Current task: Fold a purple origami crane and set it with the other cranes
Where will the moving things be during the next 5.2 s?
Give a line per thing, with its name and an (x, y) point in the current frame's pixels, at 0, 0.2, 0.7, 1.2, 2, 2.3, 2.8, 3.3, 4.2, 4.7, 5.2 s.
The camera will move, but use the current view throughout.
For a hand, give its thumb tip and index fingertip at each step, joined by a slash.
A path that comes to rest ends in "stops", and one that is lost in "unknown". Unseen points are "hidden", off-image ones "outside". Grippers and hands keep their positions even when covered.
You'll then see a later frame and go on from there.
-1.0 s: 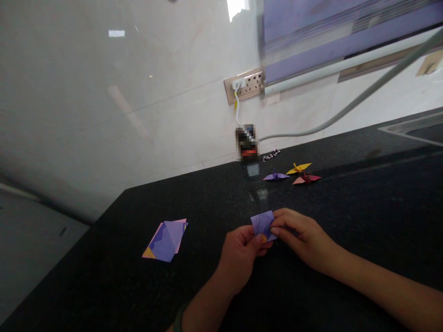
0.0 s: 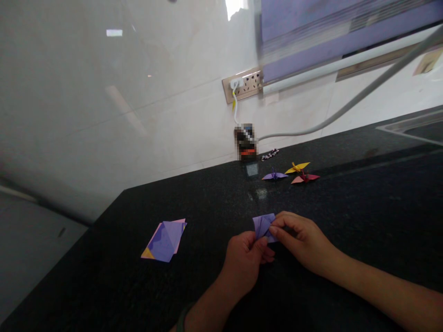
partly folded purple origami paper: (265, 228) (265, 229) (270, 255) (270, 250) (266, 244) (266, 244) (266, 244) (265, 245) (272, 257) (274, 257) (276, 256)
left hand: (268, 237)/(273, 248) (264, 234)/(268, 248) (264, 240)/(263, 245) (265, 237)/(268, 236) (262, 233)/(267, 233) (263, 234)/(266, 233) (263, 235)/(265, 235) (264, 237)/(266, 238) (268, 244)/(273, 252) (269, 248)/(271, 252) (273, 245)/(275, 256)
right hand: (273, 228)/(274, 238) (274, 230)/(271, 233) (267, 258)/(273, 263) (264, 251)/(268, 256) (265, 235)/(267, 252) (265, 236)/(268, 253) (265, 239)/(265, 253) (266, 241)/(264, 255) (268, 242)/(270, 246) (270, 234)/(272, 249) (270, 234)/(271, 242)

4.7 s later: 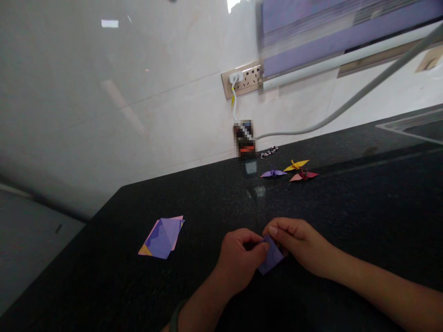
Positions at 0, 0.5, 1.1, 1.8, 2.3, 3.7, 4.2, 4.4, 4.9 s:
partly folded purple origami paper: (271, 255) (273, 254) (273, 245) (272, 241) (272, 238) (266, 223) (262, 229) (263, 231) (261, 238)
left hand: (267, 246)/(268, 250) (271, 243)/(272, 253) (271, 244)/(272, 254) (269, 240)/(274, 250) (272, 242)/(274, 252) (259, 228)/(260, 237) (253, 226)/(262, 233) (252, 224)/(261, 230) (254, 227)/(258, 231)
right hand: (268, 232)/(269, 246) (268, 232)/(269, 239) (267, 229)/(271, 239) (269, 225)/(276, 237) (265, 237)/(264, 242) (270, 233)/(274, 238) (276, 241)/(269, 243) (271, 239)/(267, 225) (263, 233)/(271, 233)

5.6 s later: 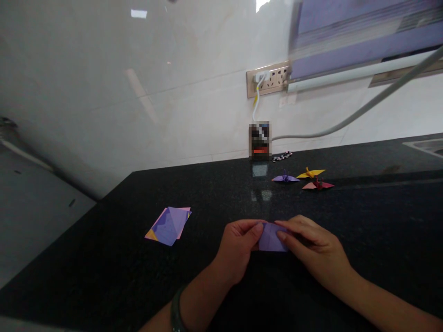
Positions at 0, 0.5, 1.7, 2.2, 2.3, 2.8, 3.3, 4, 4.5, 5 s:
partly folded purple origami paper: (273, 237) (267, 240) (264, 245) (266, 245) (266, 245) (267, 245) (266, 245) (269, 249) (277, 249) (278, 245)
left hand: (264, 227)/(270, 223) (263, 228)/(267, 226) (258, 231)/(267, 231) (265, 229)/(267, 232) (266, 230)/(268, 232) (268, 232)/(269, 232) (270, 234)/(268, 236) (271, 239)/(270, 241) (271, 240)/(270, 244) (272, 237)/(274, 238)
right hand: (282, 237)/(274, 226) (284, 242)/(269, 229) (280, 254)/(263, 242) (281, 240)/(273, 235) (278, 237)/(278, 245) (274, 245)/(283, 260) (275, 246)/(286, 261) (274, 242)/(275, 251) (277, 235)/(278, 246) (280, 232)/(273, 228)

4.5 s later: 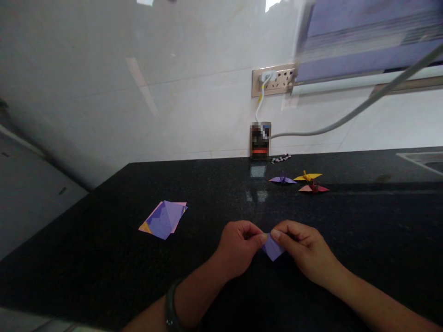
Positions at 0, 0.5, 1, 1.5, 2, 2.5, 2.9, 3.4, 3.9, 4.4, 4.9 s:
partly folded purple origami paper: (273, 246) (273, 242) (267, 227) (271, 224) (271, 227) (276, 236) (271, 242) (269, 239) (268, 241) (267, 245) (272, 258)
left hand: (267, 237)/(266, 241) (268, 234)/(270, 236) (260, 224)/(265, 227) (268, 230)/(272, 227) (275, 239)/(278, 241) (272, 240)/(274, 246) (268, 238)/(270, 232) (267, 230)/(273, 236) (267, 233)/(271, 236) (266, 237)/(268, 240) (272, 243)/(273, 252)
right hand: (274, 233)/(274, 244) (277, 230)/(270, 226) (280, 240)/(268, 237) (278, 228)/(274, 232) (277, 230)/(273, 234) (277, 234)/(273, 216) (269, 245)/(273, 256) (266, 243)/(267, 252) (265, 245)/(266, 257) (266, 249)/(266, 259) (272, 237)/(274, 247)

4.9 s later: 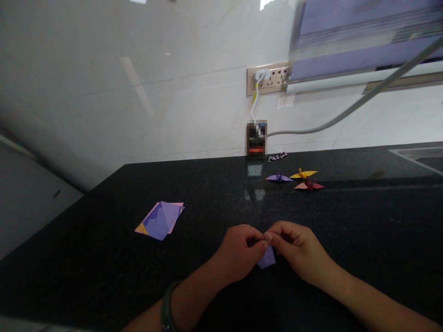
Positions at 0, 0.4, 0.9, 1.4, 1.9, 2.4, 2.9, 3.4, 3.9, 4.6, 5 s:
partly folded purple origami paper: (267, 255) (267, 251) (271, 244) (274, 237) (267, 228) (263, 233) (262, 241) (263, 234) (272, 234) (268, 238) (270, 238)
left hand: (267, 241)/(268, 250) (265, 240)/(269, 249) (266, 238)/(268, 249) (267, 236)/(271, 246) (265, 228)/(270, 228) (265, 231)/(266, 238) (264, 229)/(264, 235) (255, 220)/(255, 226) (267, 239)/(268, 244) (268, 231)/(267, 230) (269, 234)/(266, 226)
right hand: (266, 234)/(269, 244) (269, 231)/(269, 240) (276, 225)/(277, 234) (280, 219)/(280, 226) (266, 233)/(274, 245) (263, 240)/(268, 250) (260, 245)/(269, 259) (267, 234)/(269, 244) (271, 231)/(275, 239) (269, 234)/(270, 236) (269, 232)/(270, 233)

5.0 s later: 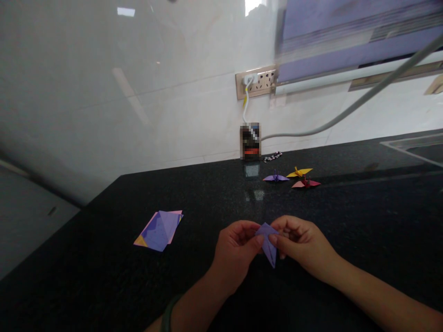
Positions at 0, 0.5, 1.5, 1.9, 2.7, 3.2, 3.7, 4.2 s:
partly folded purple origami paper: (269, 243) (270, 250) (267, 239) (267, 244) (269, 250) (266, 230) (268, 242) (264, 236)
left hand: (268, 238)/(264, 231) (268, 242)/(265, 239) (264, 238)/(265, 236) (264, 240)/(266, 241) (266, 239)/(269, 249) (268, 237)/(268, 236) (270, 238)/(275, 253) (264, 235)/(262, 230)
right hand: (268, 236)/(269, 236) (270, 240)/(270, 239) (269, 237)/(267, 241) (270, 239)/(271, 244) (267, 243)/(273, 255) (273, 230)/(274, 243) stops

